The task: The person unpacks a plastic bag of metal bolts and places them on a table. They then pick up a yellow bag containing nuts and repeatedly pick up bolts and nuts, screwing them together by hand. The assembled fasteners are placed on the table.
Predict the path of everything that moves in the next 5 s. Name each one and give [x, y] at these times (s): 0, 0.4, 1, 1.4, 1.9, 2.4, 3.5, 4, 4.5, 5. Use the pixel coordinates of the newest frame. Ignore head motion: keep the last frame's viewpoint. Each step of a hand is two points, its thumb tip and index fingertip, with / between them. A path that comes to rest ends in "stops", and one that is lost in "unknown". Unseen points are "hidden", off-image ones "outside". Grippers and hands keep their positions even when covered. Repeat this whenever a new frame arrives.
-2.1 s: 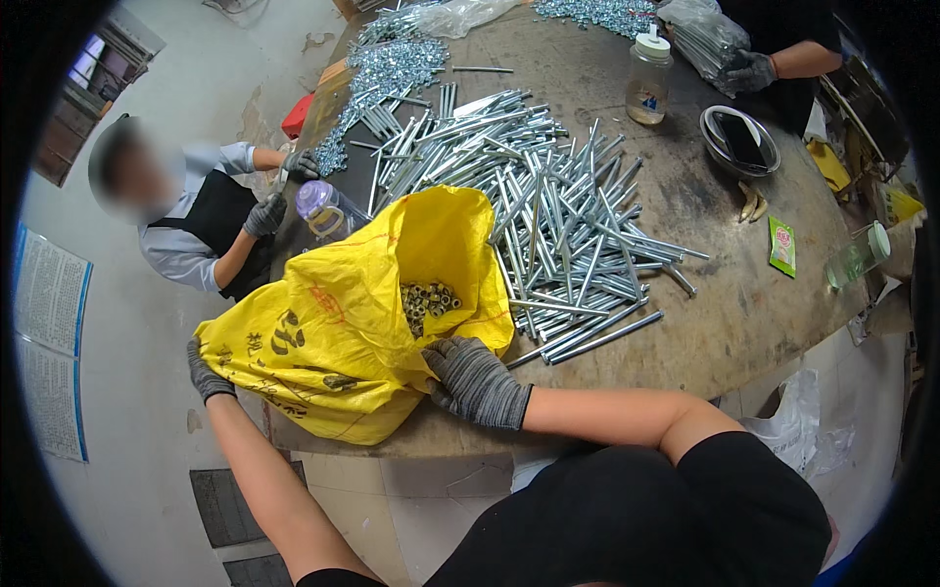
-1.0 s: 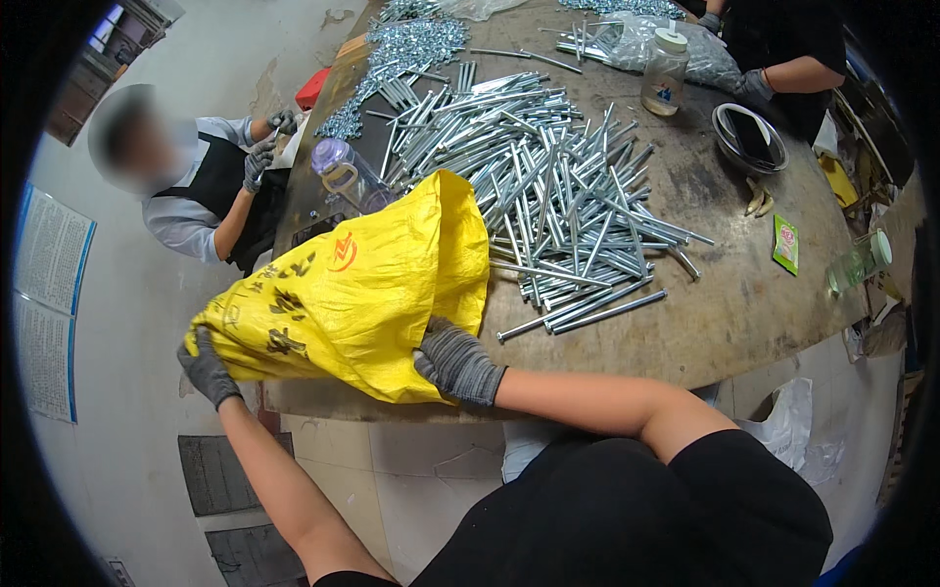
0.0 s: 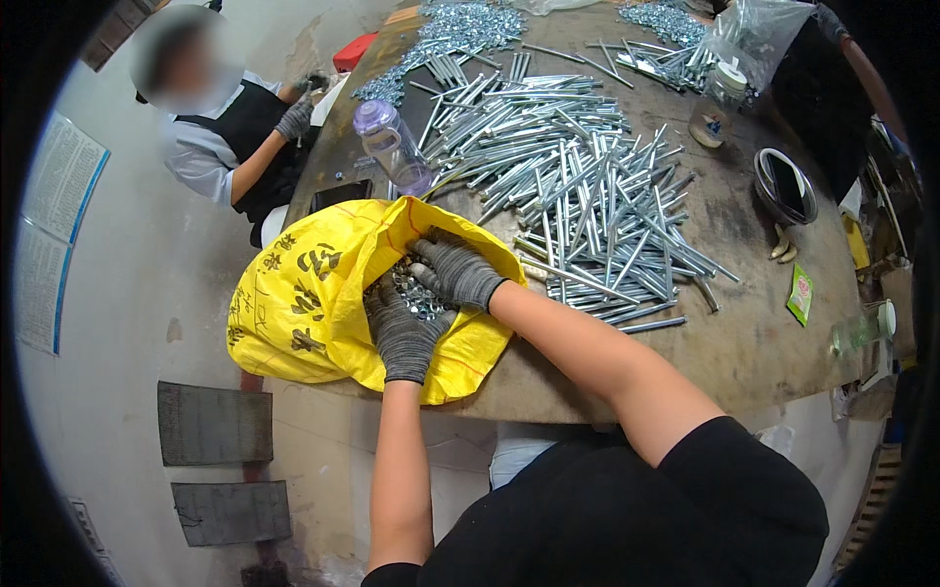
yellow woven bag of nuts: [360, 298] [368, 303] [380, 292] stops
long steel bolt: hidden [577, 288] [577, 288] [632, 322] [642, 376] [665, 368] [706, 371] [711, 364] stops
long steel bolt: hidden hidden hidden hidden hidden hidden hidden hidden [649, 388] [673, 388]
small steel hex nut: hidden hidden hidden hidden hidden [631, 324] [660, 363] [669, 362] stops
left hand: [447, 314]/[394, 271] [514, 340]/[481, 294] [510, 333]/[497, 308] [501, 379]/[486, 367] [573, 349]/[567, 342] [635, 323]/[628, 323] [577, 365]/[574, 347] [504, 354]/[490, 340] [548, 359]/[542, 352] [619, 364]/[620, 351]
right hand: [416, 270]/[414, 248] [487, 295]/[480, 269] [607, 340]/[608, 315] [673, 332]/[674, 318] [645, 369]/[639, 350] [649, 360]/[650, 340] [678, 375]/[680, 367] [664, 280]/[655, 266] [624, 377]/[618, 361] [647, 385]/[642, 369]

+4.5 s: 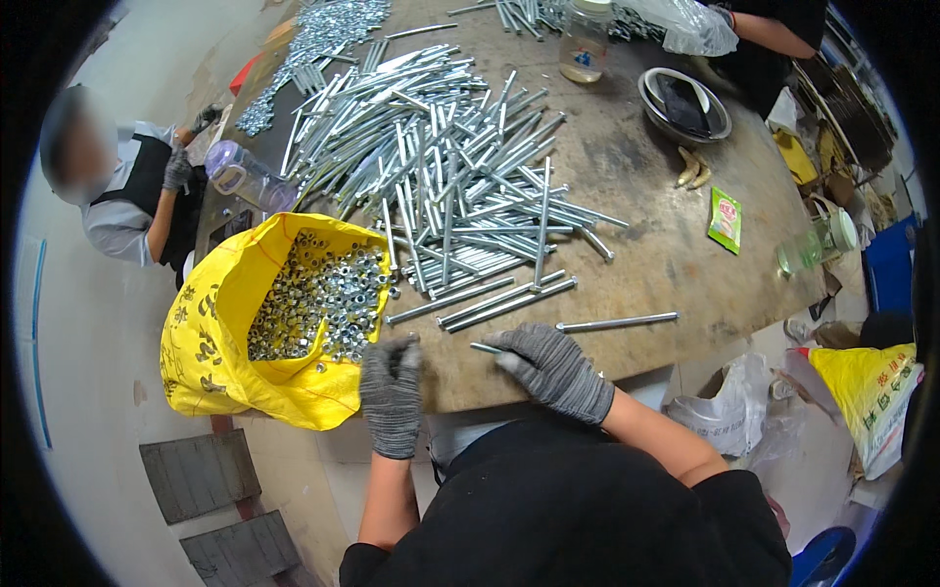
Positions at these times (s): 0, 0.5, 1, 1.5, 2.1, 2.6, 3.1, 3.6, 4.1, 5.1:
long steel bolt: [536, 361] [567, 356] [591, 364] [593, 333] stops
long steel bolt: hidden hidden hidden hidden [591, 211] [524, 329] [533, 345] [550, 345] [559, 339] [585, 342]
small steel hex nut: hidden [492, 336] [583, 359] [533, 357] stops
small steel hex nut: hidden hidden hidden hidden hidden hidden [489, 310] [495, 301] [496, 322] [529, 366]
left hand: [418, 350]/[413, 344] [493, 342]/[493, 327] [502, 336]/[483, 294] [463, 352]/[447, 326] [395, 314]/[392, 306] [438, 298]/[436, 298] [480, 311]/[472, 305] [494, 304]/[496, 293] [498, 309]/[488, 303] [519, 349]/[526, 329]
right hand: [501, 355]/[494, 338] [532, 359]/[524, 342] [580, 365]/[569, 378] [557, 350]/[561, 335] [534, 228]/[537, 208] [520, 342]/[508, 318] [532, 340]/[527, 337] [552, 323]/[530, 349] [535, 330]/[529, 337] [555, 340]/[558, 340]

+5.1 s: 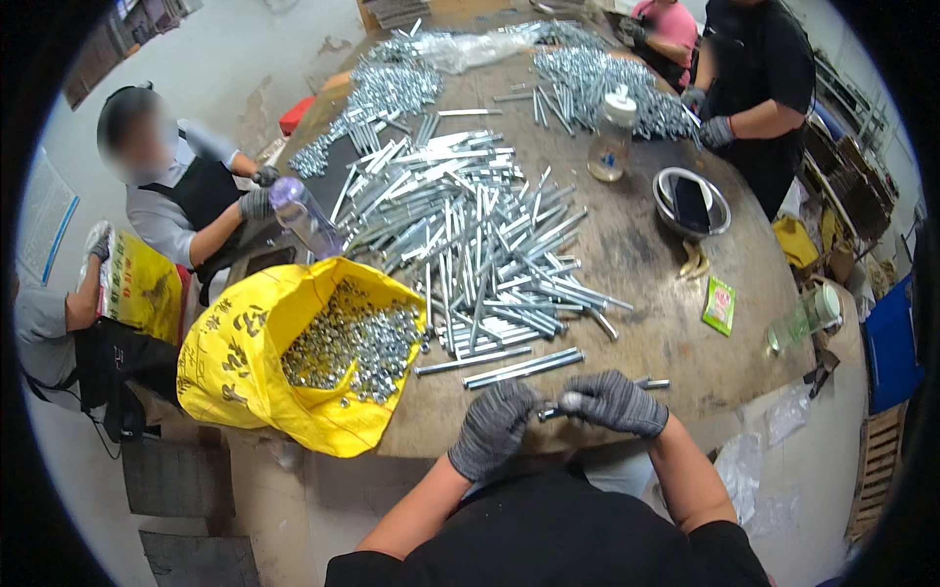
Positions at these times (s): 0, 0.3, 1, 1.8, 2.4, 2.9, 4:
long steel bolt: [587, 406] [593, 377] [620, 386] [620, 386] [620, 386] [620, 386] hidden
long steel bolt: hidden hidden [582, 299] [538, 383] [589, 409] [591, 398] [591, 399]
long steel bolt: [526, 371] [526, 371] [526, 371] [526, 371] [526, 371] [526, 371] [579, 339]
small steel hex nut: [542, 415] [540, 384] [563, 390] hidden hidden hidden hidden
small steel hex nut: hidden hidden hidden [497, 355] [535, 408] stops
left hand: [530, 408]/[539, 390] [488, 395]/[481, 376] [408, 369]/[398, 359] [498, 362]/[493, 352] [532, 422]/[536, 396] [469, 402]/[464, 385] [398, 393]/[388, 385]
right hand: [563, 401]/[565, 403] [571, 373]/[575, 363] [591, 302]/[592, 292] [524, 373]/[521, 370] [563, 417]/[557, 411] [556, 410]/[557, 399] [611, 300]/[595, 303]

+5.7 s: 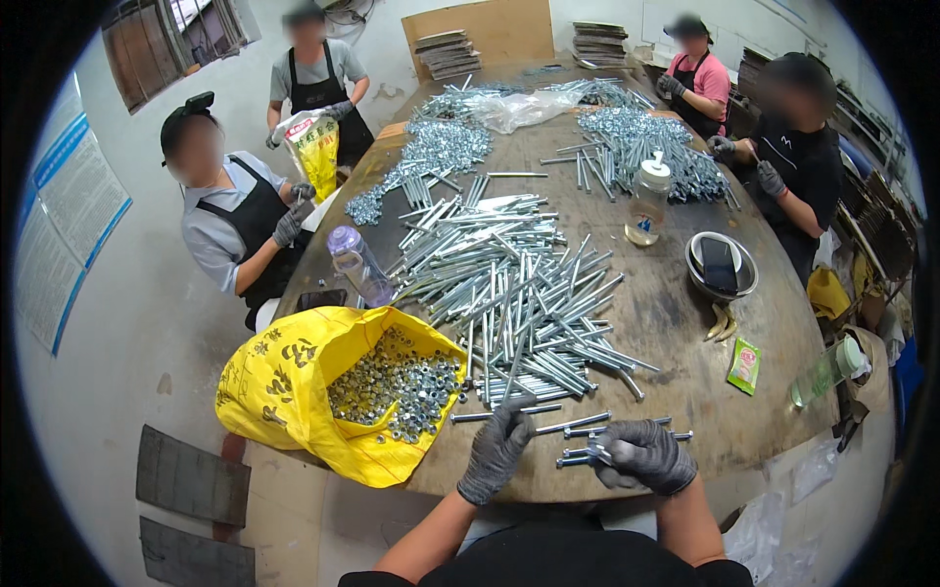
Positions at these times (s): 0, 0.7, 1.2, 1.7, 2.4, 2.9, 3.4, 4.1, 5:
long steel bolt: [561, 426] [561, 426] [558, 412] [542, 433] [595, 483] [585, 447] hidden hidden hidden
long steel bolt: [505, 414] [505, 414] [505, 414] [505, 414] [505, 414] [505, 414] [507, 417] [562, 430] [559, 449]
small steel hex nut: hidden hidden hidden [493, 416] [559, 481] [531, 445] hidden hidden hidden
left hand: [547, 436]/[537, 402] [430, 444]/[423, 431] [420, 445]/[411, 434] [495, 428]/[485, 423] [524, 437]/[500, 400] [530, 459]/[527, 433] [441, 432]/[427, 420] [512, 421]/[516, 409] [517, 428]/[521, 415]
right hand: [609, 454]/[591, 456] [567, 454]/[569, 443] [541, 423]/[531, 413] [527, 437]/[528, 423] [570, 463]/[556, 481] [561, 447]/[563, 449] [550, 419]/[555, 413] [539, 431]/[541, 419] [539, 434]/[536, 443]

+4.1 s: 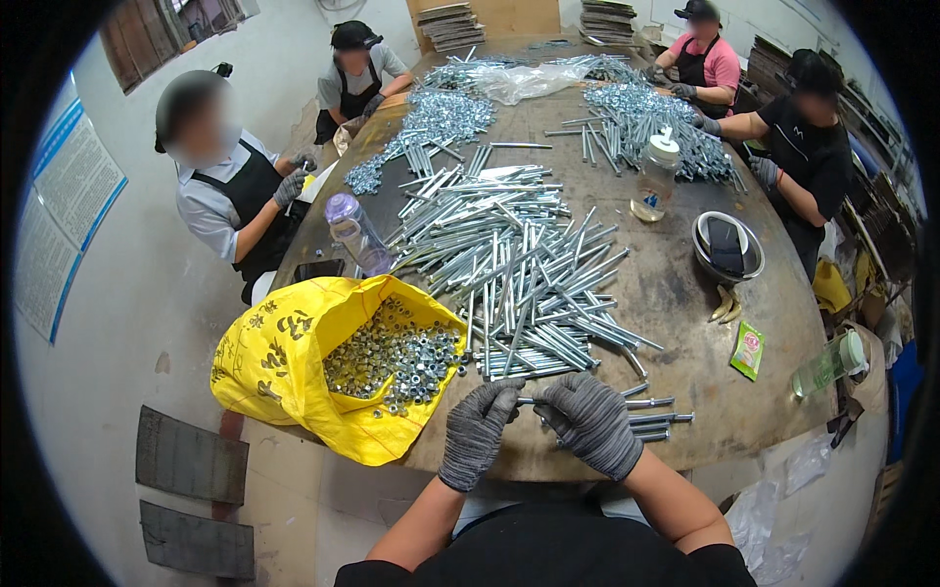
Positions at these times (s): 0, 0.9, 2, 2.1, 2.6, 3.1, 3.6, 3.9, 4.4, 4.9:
long steel bolt: [566, 406] [562, 427] [578, 435] [579, 436] [580, 431] [611, 458] [611, 411] hidden hidden hidden
long steel bolt: hidden hidden hidden hidden hidden hidden hidden [631, 350] [703, 348] [568, 405]
small steel hex nut: [517, 401] [523, 401] [534, 409] [534, 409] [532, 402] [564, 442] hidden hidden hidden hidden
small steel hex nut: hidden hidden hidden hidden hidden hidden hidden hidden [460, 374] [509, 389]
left hand: [513, 395]/[517, 384] [519, 404]/[523, 389] [530, 409]/[537, 396] [530, 413]/[539, 400] [532, 405]/[525, 397] [527, 398]/[516, 372] [501, 408]/[497, 383] [434, 391]/[427, 381] [448, 375]/[450, 367] [508, 386]/[511, 376]
right hand: [542, 407]/[544, 395] [541, 410]/[538, 419] [552, 413]/[549, 421] [557, 412]/[545, 429] [548, 419]/[546, 420] [590, 444]/[573, 461] [574, 415]/[581, 404] [634, 349]/[639, 338] [702, 337]/[692, 329] [554, 408]/[557, 397]

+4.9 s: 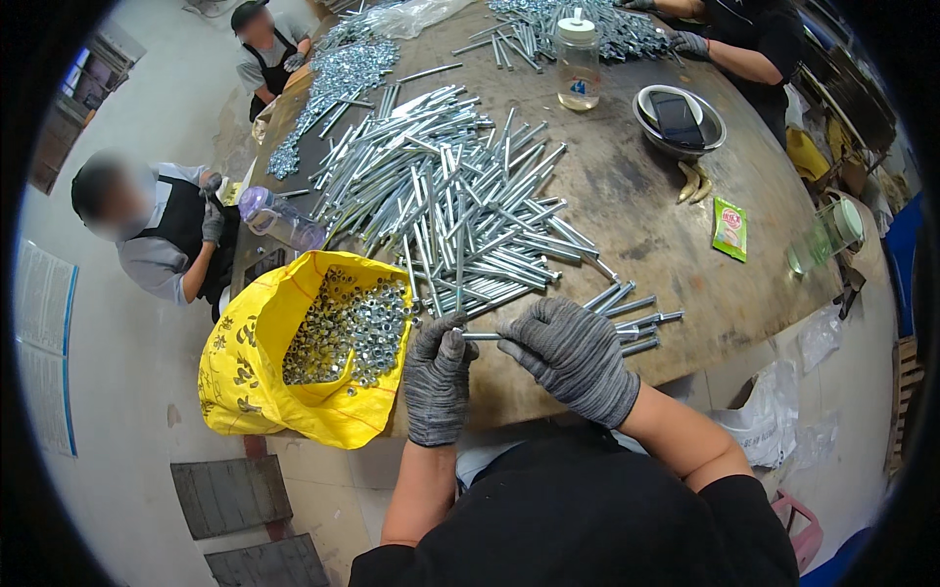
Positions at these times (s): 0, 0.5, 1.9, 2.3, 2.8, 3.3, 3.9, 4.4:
long steel bolt: [521, 340] [527, 362] [581, 348] [596, 339] [586, 339] [586, 339] [599, 335] [602, 343]
left hand: [454, 332]/[458, 319] [469, 351]/[466, 304] [536, 352]/[529, 324] [578, 368]/[556, 319] [542, 299]/[534, 256] [541, 279]/[524, 233] [578, 343]/[561, 302] [568, 342]/[562, 307]
right hand: [510, 345]/[512, 331] [516, 338]/[513, 359] [556, 323]/[566, 314] [594, 309]/[603, 300] [603, 273]/[609, 263] [603, 262]/[603, 244] [601, 305]/[604, 296] [600, 311]/[601, 299]

